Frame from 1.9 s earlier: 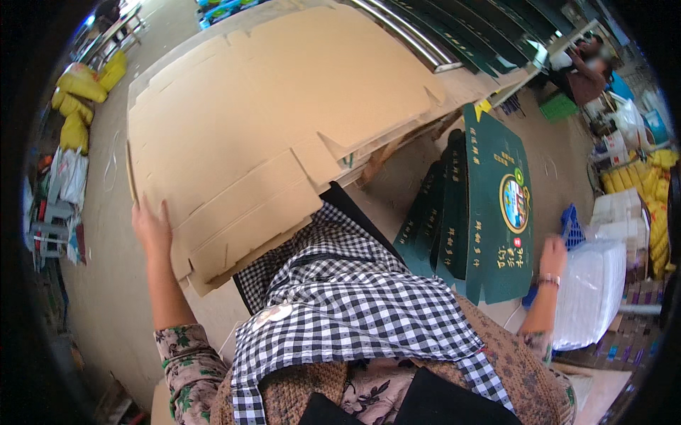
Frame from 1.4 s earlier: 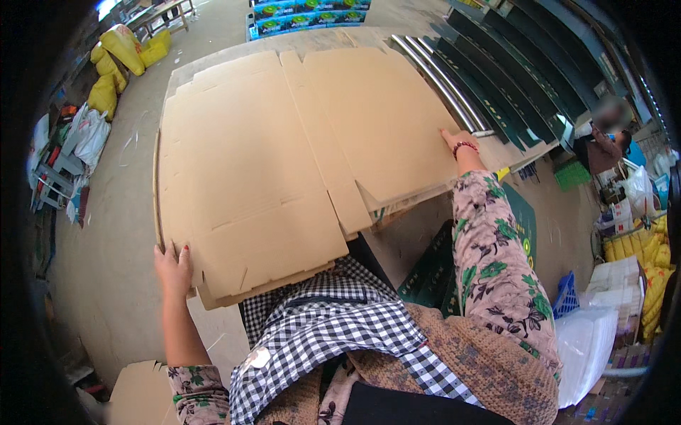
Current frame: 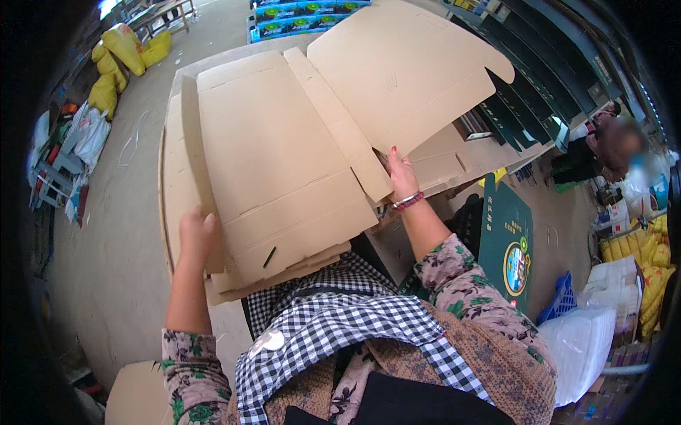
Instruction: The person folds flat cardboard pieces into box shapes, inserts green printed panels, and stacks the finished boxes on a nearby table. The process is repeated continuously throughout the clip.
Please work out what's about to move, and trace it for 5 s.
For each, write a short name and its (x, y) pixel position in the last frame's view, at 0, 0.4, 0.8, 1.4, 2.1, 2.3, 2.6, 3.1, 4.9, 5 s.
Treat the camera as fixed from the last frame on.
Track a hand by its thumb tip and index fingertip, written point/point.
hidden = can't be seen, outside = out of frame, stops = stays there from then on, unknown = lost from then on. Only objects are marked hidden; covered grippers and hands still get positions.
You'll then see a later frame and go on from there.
green and brown cardboard box: (319, 149) (295, 168) (317, 152) (314, 166) (313, 138) (311, 135) (301, 132) (301, 131) (301, 116) (310, 114)
left hand: (209, 215)/(204, 214) (210, 214)/(212, 189) (235, 205)/(230, 203) (244, 281)/(241, 233) (226, 186)/(211, 181) (257, 212)/(256, 193) (253, 224)/(249, 217) (243, 229)/(240, 225) (295, 220)/(309, 209) (288, 212)/(303, 202)
right hand: (388, 148)/(386, 149) (374, 167)/(371, 145) (375, 151)/(369, 156) (369, 185)/(360, 183) (357, 182)/(366, 194) (356, 177)/(365, 180) (343, 226)/(351, 226) (318, 209)/(316, 206) (331, 198)/(329, 194) (341, 193)/(339, 187)

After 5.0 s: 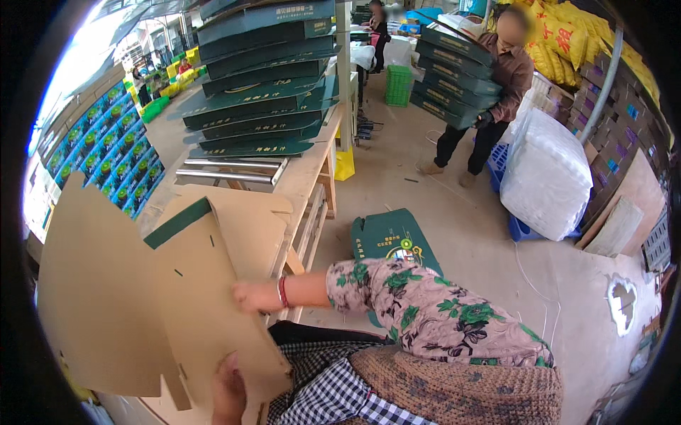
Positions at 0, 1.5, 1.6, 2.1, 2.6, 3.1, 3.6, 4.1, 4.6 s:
green and brown cardboard box: (170, 297) (173, 327) (177, 331) (177, 338) (180, 345) (188, 328) (258, 293) (376, 257) (388, 274)
left hand: (236, 374)/(236, 359) (274, 405)/(244, 383) (269, 408)/(245, 385) (206, 362)/(198, 365) (239, 382)/(231, 373) (181, 387)/(173, 381) (187, 350)/(178, 337) (367, 112)/(335, 102) (341, 338)/(336, 314)
right hand: (250, 320)/(245, 318) (258, 315)/(259, 308) (260, 315)/(259, 310) (241, 295)/(237, 277) (274, 325)/(264, 324) (272, 402)/(246, 390) (339, 256)/(338, 254) (488, 229)/(480, 227) (438, 287)/(435, 290)

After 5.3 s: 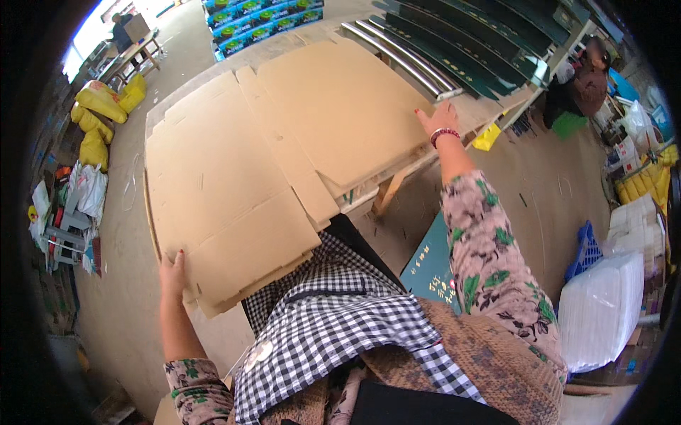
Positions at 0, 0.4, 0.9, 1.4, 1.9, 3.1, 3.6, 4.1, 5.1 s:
green and brown cardboard box: (271, 154) (269, 157) (274, 151) (293, 141) (300, 131) (276, 140) (264, 157) (281, 154) (276, 154)
left hand: (181, 252)/(168, 248) (187, 261)/(172, 255) (162, 257)/(158, 255) (146, 260)/(150, 257) (159, 247)/(159, 246) (205, 229)/(202, 216) (210, 261)/(204, 237) (238, 298)/(214, 251) (238, 247)/(233, 233)
right hand: (419, 114)/(442, 105) (414, 107)/(430, 109) (425, 120)/(433, 120) (422, 124)/(429, 126) (418, 115)/(403, 83) (322, 154)/(324, 153) (314, 182)/(309, 178) (327, 172)/(328, 172) (295, 216)/(297, 203)

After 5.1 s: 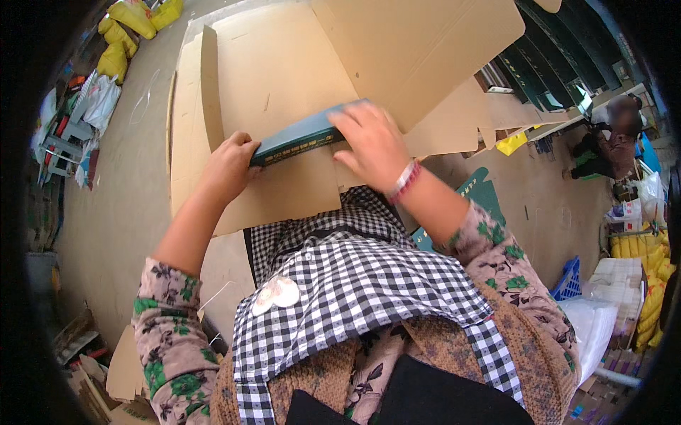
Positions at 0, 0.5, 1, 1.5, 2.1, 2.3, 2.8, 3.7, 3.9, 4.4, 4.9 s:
green and brown cardboard box: (330, 80) (333, 68) (244, 47) (280, 81) (290, 105) (300, 112) (314, 107) (332, 93) (333, 87) (311, 87) (308, 90)
left hand: (259, 164)/(258, 147) (265, 194)/(263, 187) (352, 184)/(374, 168) (226, 122)/(241, 98) (253, 142)/(255, 138) (271, 186)/(265, 149) (275, 215)/(271, 148) (300, 170)/(288, 153) (293, 139)/(274, 147) (288, 115)/(263, 135) (289, 119)/(272, 117)
right hand: (338, 143)/(344, 130) (363, 156)/(359, 157) (292, 125)/(287, 110) (425, 106)/(400, 97) (388, 148)/(397, 146) (390, 150)/(397, 149) (384, 151)/(386, 149) (394, 145)/(397, 142) (425, 149)/(398, 141) (396, 111)/(408, 106) (394, 112)/(413, 105)

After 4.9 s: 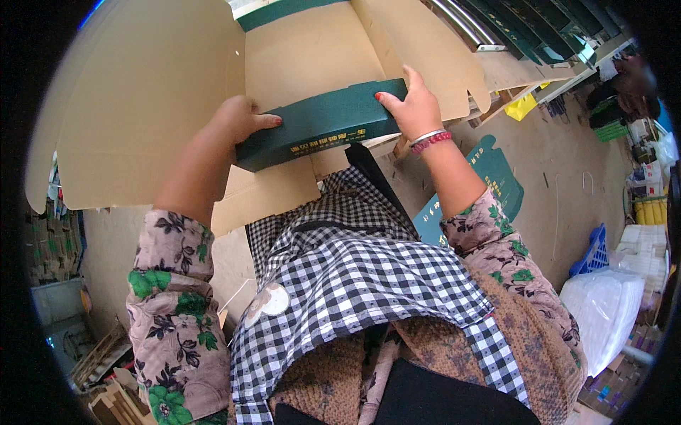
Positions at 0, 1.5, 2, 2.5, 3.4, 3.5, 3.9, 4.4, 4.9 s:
green and brown cardboard box: (271, 85) (437, 119) (557, 200) (478, 200) (490, 173) stops
green and brown cardboard box: (431, 58) (431, 58) (431, 58) (431, 58) (344, 77) (344, 81) (321, 77) (305, 63) (300, 68)
left hand: (274, 115)/(258, 115) (238, 38)/(226, 6) (544, 190)/(560, 157) (407, 198)/(428, 175) (203, 178)/(183, 172) (197, 182)/(179, 178) (190, 192)/(181, 184) (206, 181)/(205, 179) (236, 187)/(240, 151)
right hand: (381, 91)/(402, 79) (500, 190)/(495, 158) (545, 276)/(541, 265) (436, 254)/(442, 252) (478, 80)/(494, 88) (481, 81)/(496, 89) (515, 78)/(516, 76) (434, 93)/(419, 84) (420, 81)/(409, 90)

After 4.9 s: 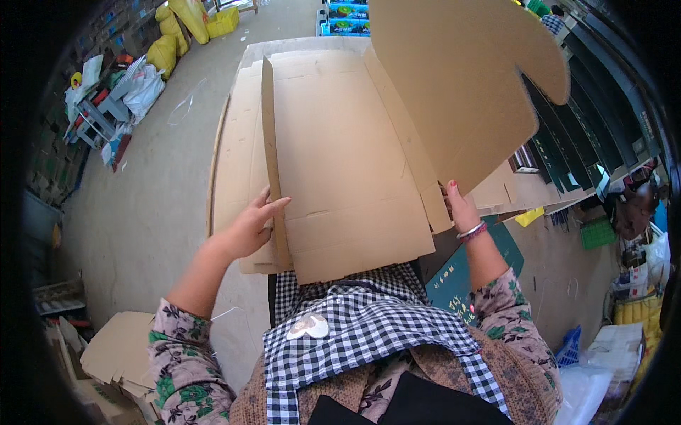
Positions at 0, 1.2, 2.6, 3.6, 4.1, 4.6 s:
green and brown cardboard box: (372, 154) (375, 138) (382, 147) (391, 173) (390, 171) (306, 140)
left hand: (270, 223)/(286, 194) (281, 184)/(273, 182) (314, 227)/(319, 202) (322, 243)/(324, 236) (314, 255)/(316, 254) (292, 210)/(319, 187)
right hand: (448, 181)/(436, 185) (436, 176)/(423, 179) (316, 200)/(314, 175) (417, 226)/(413, 226) (413, 231)/(405, 229) (347, 216)/(337, 208)

